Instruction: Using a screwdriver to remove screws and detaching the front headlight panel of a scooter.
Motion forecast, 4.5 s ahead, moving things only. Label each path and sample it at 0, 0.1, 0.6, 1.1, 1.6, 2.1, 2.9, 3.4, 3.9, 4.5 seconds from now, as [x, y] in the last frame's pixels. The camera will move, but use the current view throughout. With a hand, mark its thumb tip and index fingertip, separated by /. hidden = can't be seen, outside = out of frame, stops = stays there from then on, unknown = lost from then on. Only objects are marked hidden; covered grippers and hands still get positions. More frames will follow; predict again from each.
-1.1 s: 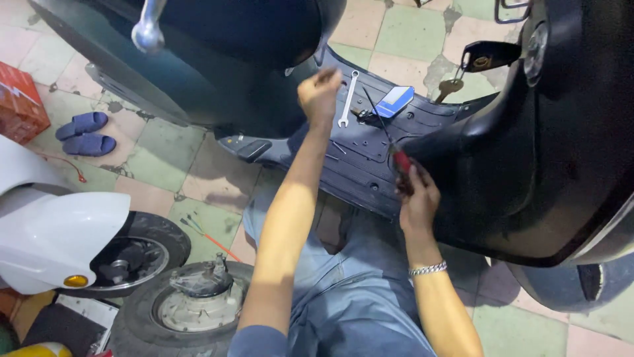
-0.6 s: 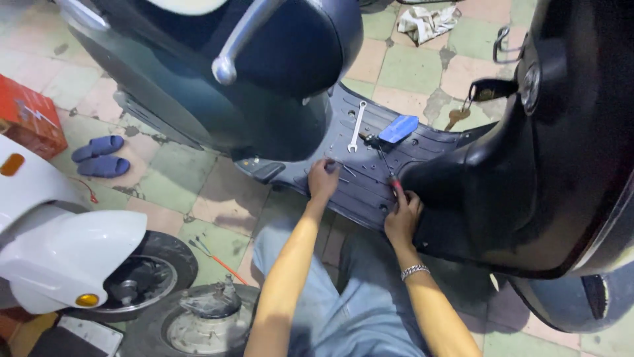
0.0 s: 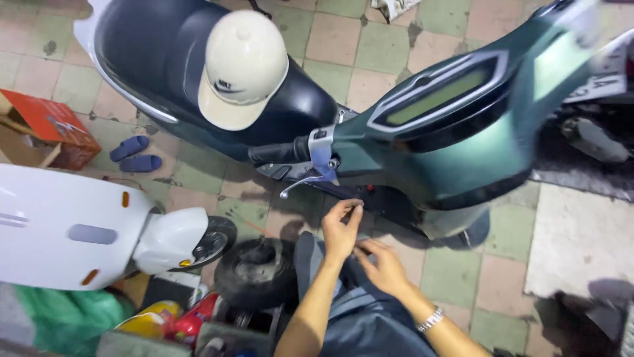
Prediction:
black headlight trim panel: [481, 193] [481, 193] [481, 193] [483, 190] [484, 178] [469, 179] [449, 173] [446, 177] [462, 191] [467, 230]
left hand: [359, 207]/[359, 201] [374, 207]/[373, 198] [487, 196]/[476, 167] [492, 197]/[450, 194] [489, 196]/[447, 195] [483, 192]/[432, 189] [455, 190]/[411, 178] [439, 198]/[402, 188] [463, 205]/[422, 193] [461, 220]/[444, 223]
right hand: [354, 251]/[352, 247] [392, 251]/[387, 244] [548, 174]/[582, 136] [520, 183]/[570, 139] [519, 186]/[567, 147] [532, 181]/[568, 145] [500, 178]/[520, 142] [511, 185]/[527, 154] [523, 202]/[539, 165] [527, 230]/[516, 193]

